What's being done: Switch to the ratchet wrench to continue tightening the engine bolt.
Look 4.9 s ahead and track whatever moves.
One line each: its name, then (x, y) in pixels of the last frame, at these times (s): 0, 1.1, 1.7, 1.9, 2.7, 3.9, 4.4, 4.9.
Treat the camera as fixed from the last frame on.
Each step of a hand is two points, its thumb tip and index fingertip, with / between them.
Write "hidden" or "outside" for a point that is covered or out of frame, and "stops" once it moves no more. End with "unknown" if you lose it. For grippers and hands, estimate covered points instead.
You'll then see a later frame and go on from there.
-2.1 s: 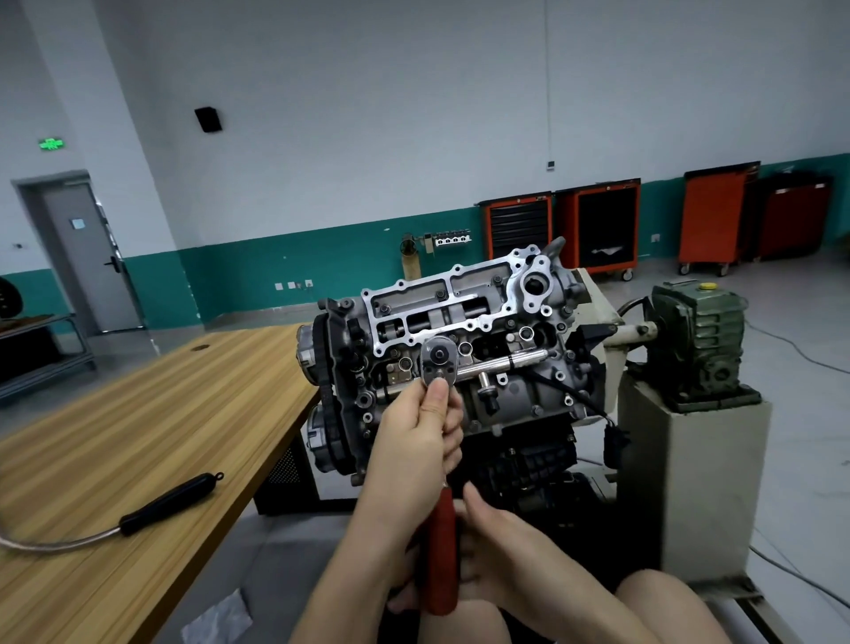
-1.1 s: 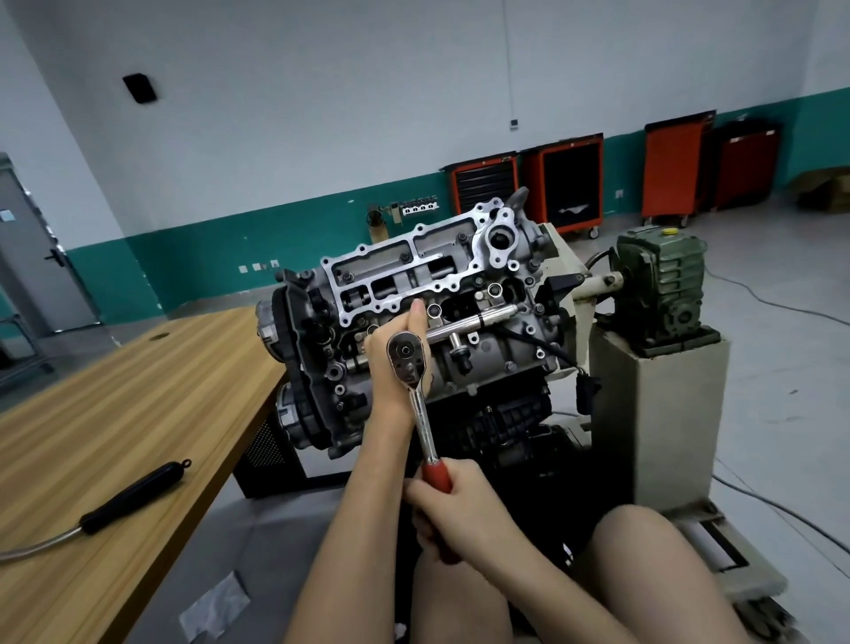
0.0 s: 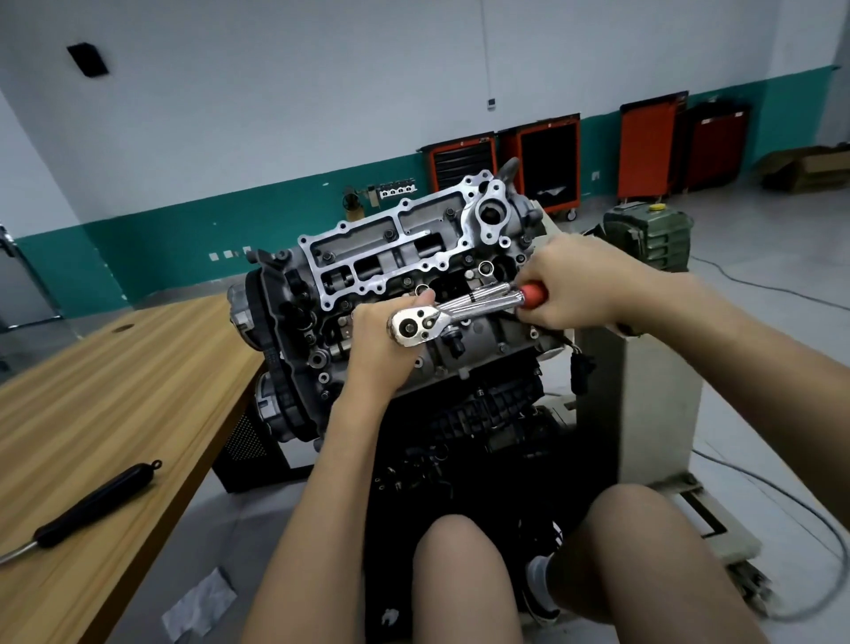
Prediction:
red-handled ratchet wrench: (489, 304) (430, 422) (425, 421) (447, 411) (491, 346) (442, 420) (449, 411) (489, 353)
right hand: (518, 319)/(543, 324) (412, 469)/(439, 497) (406, 470)/(431, 499) (441, 453)/(467, 474) (519, 372)/(540, 373) (431, 453)/(463, 472) (435, 449)/(469, 472) (505, 369)/(533, 377)

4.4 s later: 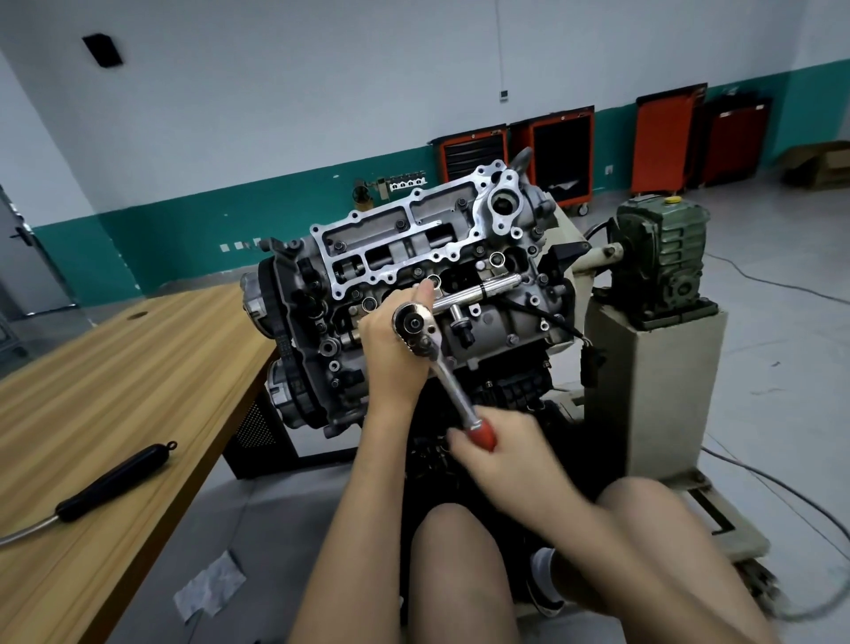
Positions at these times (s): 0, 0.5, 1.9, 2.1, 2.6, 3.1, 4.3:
red-handled ratchet wrench: (458, 398) (500, 342) (472, 392) (446, 409) (453, 404) (503, 343) (507, 328)
right hand: (444, 436)/(478, 459) (515, 358)/(543, 366) (466, 424)/(498, 439) (435, 445)/(465, 466) (439, 438)/(470, 455) (526, 359)/(548, 363) (532, 342)/(551, 346)

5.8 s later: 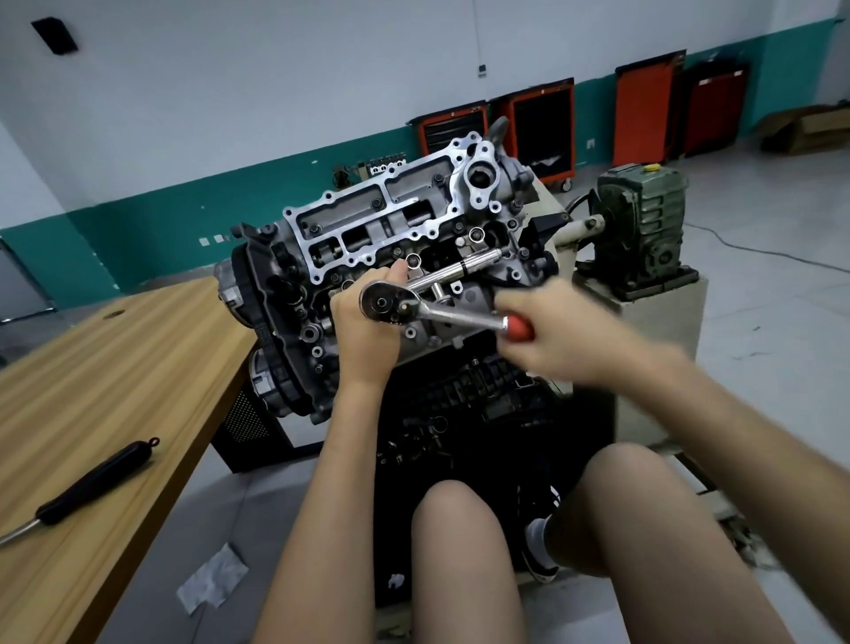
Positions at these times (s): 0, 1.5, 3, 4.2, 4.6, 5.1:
red-handled ratchet wrench: (475, 320) (418, 392) (446, 376) (414, 396) (488, 298) (462, 358)
left hand: (405, 267)/(405, 315) (397, 264)/(390, 309) (406, 262)/(390, 309) (403, 261)/(387, 308) (405, 260)/(401, 312) (403, 264)/(397, 313)
right hand: (490, 352)/(511, 354) (401, 437)/(430, 450) (458, 407)/(481, 410) (399, 445)/(425, 455) (514, 327)/(528, 324) (475, 395)/(496, 395)

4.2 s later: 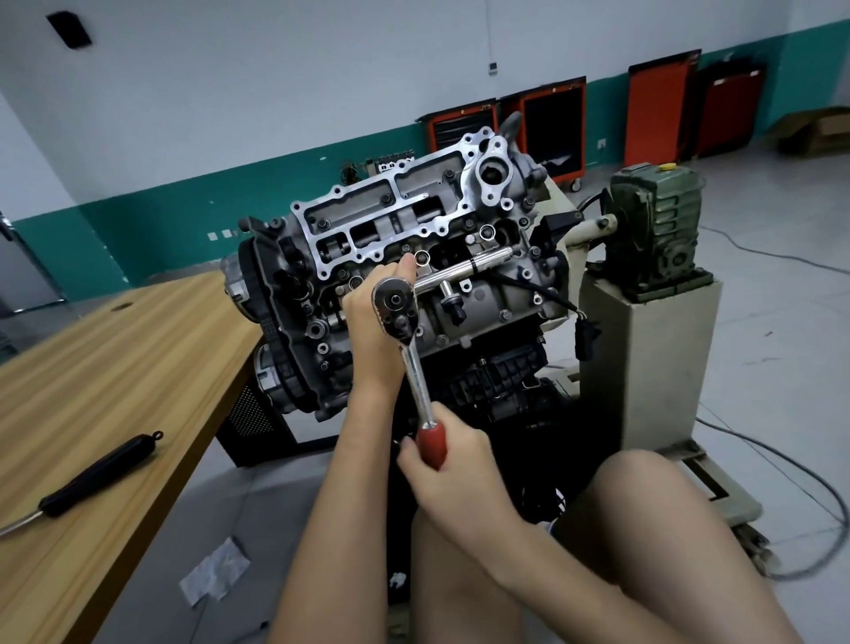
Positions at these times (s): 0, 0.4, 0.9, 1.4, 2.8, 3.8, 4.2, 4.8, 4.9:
red-handled ratchet wrench: (421, 396) (499, 296) (471, 358) (421, 398) (449, 377) (487, 326) (483, 346) (463, 366) (495, 308)
right hand: (404, 445)/(432, 456) (525, 326)/(540, 323) (483, 396)/(505, 397) (409, 443)/(436, 457) (459, 407)/(481, 411) (499, 363)/(521, 362) (504, 367)/(519, 365) (480, 391)/(501, 393) (527, 327)/(544, 322)

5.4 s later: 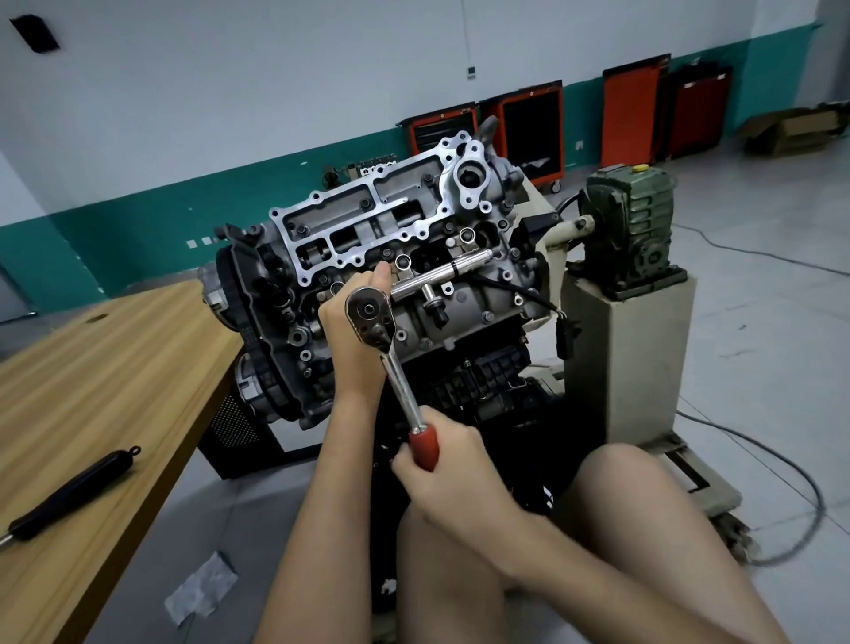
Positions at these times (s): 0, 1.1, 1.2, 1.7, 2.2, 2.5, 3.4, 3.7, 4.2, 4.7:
red-handled ratchet wrench: (408, 401) (468, 337) (446, 369) (472, 308) (462, 343) (447, 372) (429, 382) (472, 326) (474, 332) (399, 402)
right hand: (411, 443)/(435, 451) (491, 362)/(508, 360) (441, 415)/(466, 420) (509, 322)/(525, 319) (490, 360)/(506, 359) (450, 416)/(476, 419) (446, 417)/(466, 421) (500, 346)/(513, 345) (503, 350)/(517, 349) (388, 454)/(409, 467)

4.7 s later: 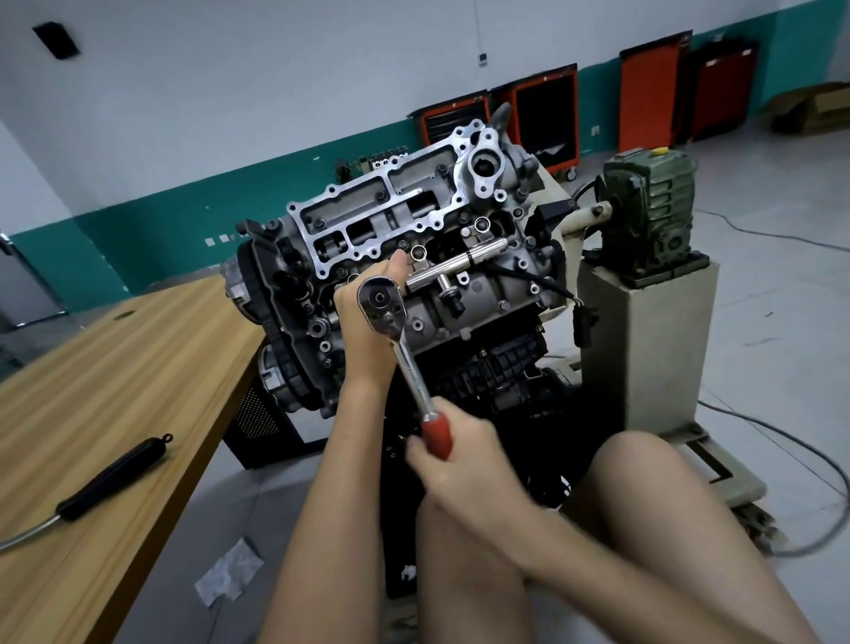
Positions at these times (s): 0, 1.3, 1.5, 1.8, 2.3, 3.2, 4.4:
red-handled ratchet wrench: (418, 389) (446, 374) (462, 355) (482, 334) (497, 299) (472, 339) (495, 285)
left hand: (405, 252)/(386, 306) (412, 249)/(422, 299) (413, 254)/(405, 305) (410, 253)/(397, 301) stops
right hand: (408, 440)/(429, 452) (434, 422)/(464, 433) (482, 384)/(504, 383) (497, 365)/(519, 360) (524, 318)/(536, 315) (492, 377)/(512, 375) (526, 303)/(534, 302)

